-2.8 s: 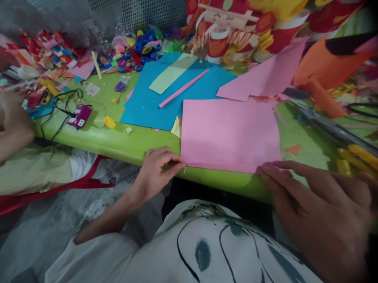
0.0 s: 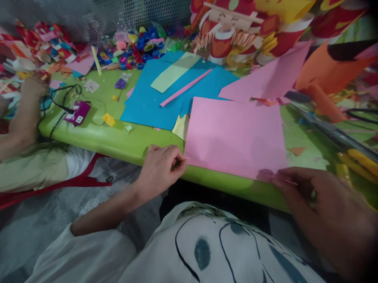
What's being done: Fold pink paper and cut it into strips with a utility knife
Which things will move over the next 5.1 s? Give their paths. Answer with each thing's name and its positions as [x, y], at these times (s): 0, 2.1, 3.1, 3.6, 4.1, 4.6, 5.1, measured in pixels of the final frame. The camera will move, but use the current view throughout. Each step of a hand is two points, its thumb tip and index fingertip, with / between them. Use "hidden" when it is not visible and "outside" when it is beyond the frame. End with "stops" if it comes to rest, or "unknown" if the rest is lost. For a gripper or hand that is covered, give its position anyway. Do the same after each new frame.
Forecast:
rectangular pink paper sheet: [235, 138] [242, 141] [239, 141] [239, 138] [222, 128] [225, 129] [265, 126]
left hand: [184, 160]/[179, 162] [195, 179]/[204, 162] [207, 177]/[251, 169] [206, 177]/[245, 165] [243, 176]/[230, 147] [247, 160]/[249, 160] [250, 171]/[256, 171]
right hand: [275, 180]/[279, 174] [299, 196]/[281, 178] [242, 196]/[257, 167] [271, 197]/[294, 176] [275, 193]/[296, 174] [284, 189]/[298, 174] [289, 172]/[295, 148]

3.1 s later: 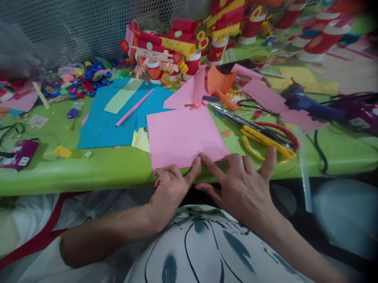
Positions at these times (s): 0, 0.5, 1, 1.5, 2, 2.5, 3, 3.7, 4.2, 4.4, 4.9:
rectangular pink paper sheet: [184, 138] [184, 136] [166, 132] [170, 133] [187, 124] [184, 126] [184, 126] [177, 133] [176, 136] [176, 136] [181, 138]
left hand: [173, 176]/[198, 158] [172, 176]/[193, 156] [190, 165]/[178, 145] [192, 152]/[194, 151] [191, 159]/[194, 157] [190, 160]/[192, 160] [191, 157]/[193, 156] [177, 168]/[177, 156] [183, 179]/[177, 158] [167, 177]/[160, 159] [140, 165]/[144, 159]
right hand: [198, 181]/[201, 154] [217, 174]/[223, 153] [218, 170]/[224, 151] [219, 165]/[224, 151] [213, 151]/[205, 134] [209, 150]/[203, 143] [213, 154]/[205, 142] [210, 156]/[203, 152] [209, 170]/[205, 156] [214, 170]/[208, 154] [222, 164]/[212, 160]

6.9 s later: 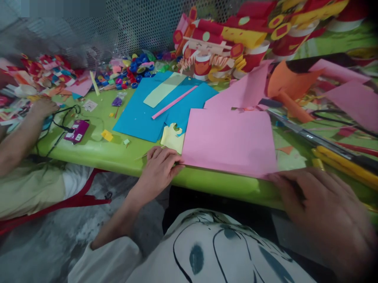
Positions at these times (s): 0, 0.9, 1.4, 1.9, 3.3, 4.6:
left hand: [183, 164]/[182, 162] [183, 163]/[178, 165] [182, 162]/[177, 161] [179, 163]/[188, 165] [212, 186]/[214, 168] [217, 191]/[200, 160]

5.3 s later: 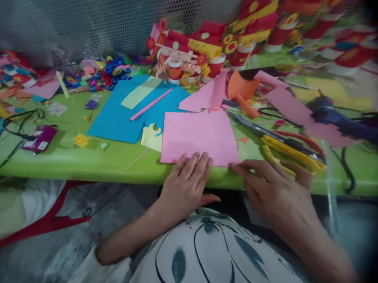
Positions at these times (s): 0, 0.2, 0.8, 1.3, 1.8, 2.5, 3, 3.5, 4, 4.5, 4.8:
yellow and black utility knife: [289, 147] [289, 147] [289, 147] [289, 147] [289, 147] [289, 147] [289, 147] [275, 137] [301, 139] [264, 171] [255, 169]
left hand: [219, 199]/[210, 160] [215, 191]/[207, 161] [210, 186]/[205, 162] [203, 172]/[205, 153] [188, 155]/[194, 156] [202, 160]/[211, 157] [207, 161]/[212, 158] [205, 159]/[212, 156] [202, 159]/[218, 155] [208, 160]/[223, 156] [211, 161]/[219, 159]
right hand: [247, 174]/[232, 168] [257, 176]/[241, 164] [235, 181]/[227, 165] [241, 163]/[231, 153] [240, 161]/[228, 159] [232, 166]/[222, 163] [247, 167]/[234, 163] [275, 139]/[279, 135] [304, 149]/[303, 132] [280, 184]/[273, 166] [269, 181]/[265, 164]

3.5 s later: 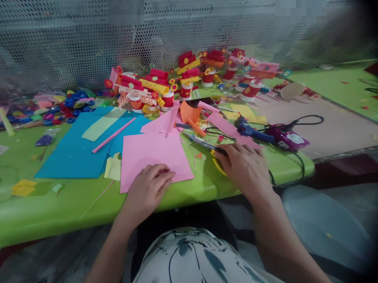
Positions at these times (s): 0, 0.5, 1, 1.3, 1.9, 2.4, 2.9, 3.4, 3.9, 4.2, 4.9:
yellow and black utility knife: [219, 149] [232, 151] [218, 180] [212, 179] [213, 182] [213, 182] [214, 185] [211, 187] [212, 189] [209, 191] [202, 192]
left hand: [169, 180]/[175, 174] [166, 180]/[179, 173] stops
right hand: [216, 152]/[219, 148] [232, 158]/[229, 145] [225, 190]/[220, 175] [219, 189]/[215, 173] [219, 190]/[212, 176] [220, 191]/[211, 175] [224, 193]/[212, 180] [217, 194]/[209, 180] [218, 198]/[211, 184] [212, 198]/[210, 188] [205, 199]/[202, 187]

